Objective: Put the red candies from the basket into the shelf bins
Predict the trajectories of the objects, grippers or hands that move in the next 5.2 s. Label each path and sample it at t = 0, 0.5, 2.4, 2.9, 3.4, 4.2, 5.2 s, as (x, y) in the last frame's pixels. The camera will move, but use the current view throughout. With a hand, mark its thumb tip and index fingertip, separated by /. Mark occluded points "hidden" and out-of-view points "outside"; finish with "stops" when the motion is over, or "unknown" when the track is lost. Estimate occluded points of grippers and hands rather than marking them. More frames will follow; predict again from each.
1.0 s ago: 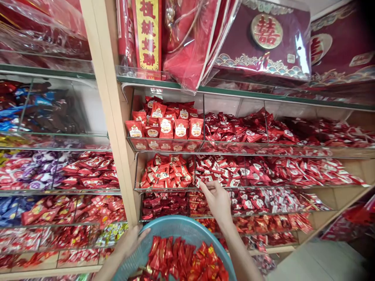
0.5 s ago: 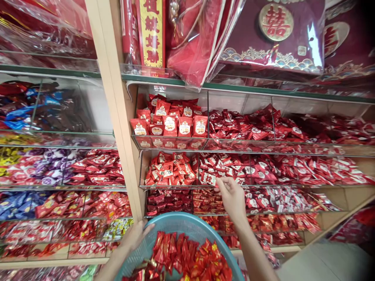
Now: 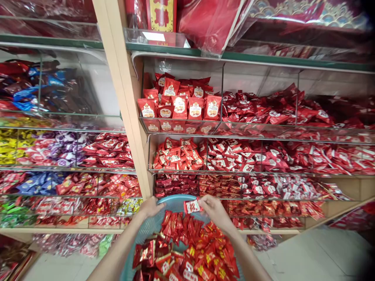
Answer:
blue plastic basket of candies: (182, 246) (187, 248) (191, 247) (192, 250) (225, 240) (240, 240) (235, 235)
red candy packet with white label: (192, 207) (186, 221) (197, 216) (205, 231) (232, 215) (240, 217) (238, 215)
left hand: (167, 202)/(159, 206) (168, 200)/(159, 206) (167, 199)/(159, 204) (174, 205)/(167, 208) (196, 198)/(188, 203) (205, 208)/(196, 216) (207, 198)/(198, 205)
right hand: (199, 200)/(202, 207) (193, 214)/(196, 221) (237, 234)/(233, 227) (252, 270)/(248, 255) (285, 242)/(275, 229) (290, 234)/(276, 224) (287, 230)/(274, 223)

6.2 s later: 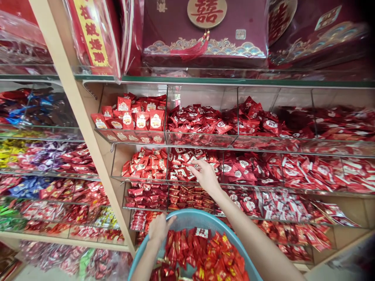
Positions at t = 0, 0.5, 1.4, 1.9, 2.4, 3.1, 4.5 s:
blue plastic basket of candies: (195, 256) (198, 266) (197, 268) (196, 267) (194, 261) hidden (197, 267)
red candy packet with white label: hidden (204, 169) (204, 183) (191, 231) (188, 232) hidden (188, 233)
right hand: (190, 166)/(189, 165) (207, 168)/(205, 167) (211, 179)/(210, 179) (191, 222)/(193, 225) (196, 218)/(195, 221) (193, 175)/(192, 161) (203, 210)/(199, 208)

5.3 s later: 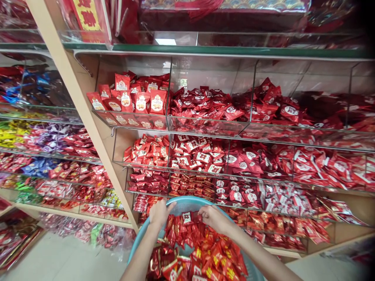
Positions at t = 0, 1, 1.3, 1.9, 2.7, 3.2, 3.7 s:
blue plastic basket of candies: (193, 247) (192, 245) (190, 239) (191, 239) (192, 240) (192, 241) (195, 250)
red candy packet with white label: hidden hidden hidden hidden hidden (190, 158) (194, 165)
right hand: (205, 218)/(199, 217) (195, 208)/(192, 209) (197, 210)/(192, 206) (210, 174)/(207, 170) (215, 161)/(213, 164) (190, 160)/(191, 157) (196, 164)/(196, 168)

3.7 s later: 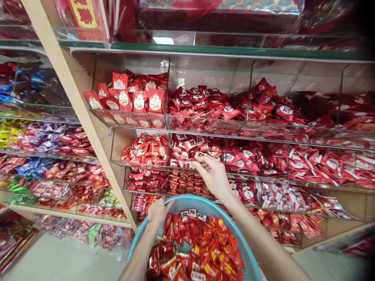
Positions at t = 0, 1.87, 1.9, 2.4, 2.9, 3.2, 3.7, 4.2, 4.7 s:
blue plastic basket of candies: (193, 247) (193, 246) (194, 246) (191, 240) (191, 239) (191, 237) (190, 239) (192, 244) (192, 244)
red candy packet with white label: (192, 163) (179, 216) stops
red candy packet with white label: hidden hidden hidden hidden hidden (209, 158) (212, 158) (202, 201) (201, 212)
right hand: (195, 163)/(194, 166) (177, 219)/(181, 226) (177, 219)/(181, 226) (182, 212)/(187, 224) (211, 163)/(208, 158) (209, 162)/(207, 164) (216, 153)/(216, 155) (204, 193)/(205, 196) (203, 214)/(201, 214)

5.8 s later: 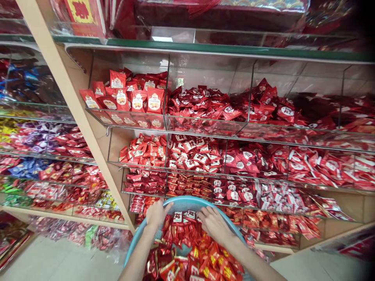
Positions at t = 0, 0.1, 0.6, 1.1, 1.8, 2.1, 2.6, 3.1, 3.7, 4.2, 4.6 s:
red candy packet with white label: hidden hidden hidden hidden hidden hidden hidden hidden hidden (199, 159) (203, 181)
right hand: (204, 222)/(199, 218) (206, 221)/(199, 218) (207, 220)/(200, 221) (199, 223)/(196, 223) (208, 223)/(200, 220) (204, 224)/(199, 224) (193, 224)/(193, 224) (205, 227)/(202, 225) (203, 167)/(202, 162) (198, 163)/(198, 155) (201, 188)/(200, 173)

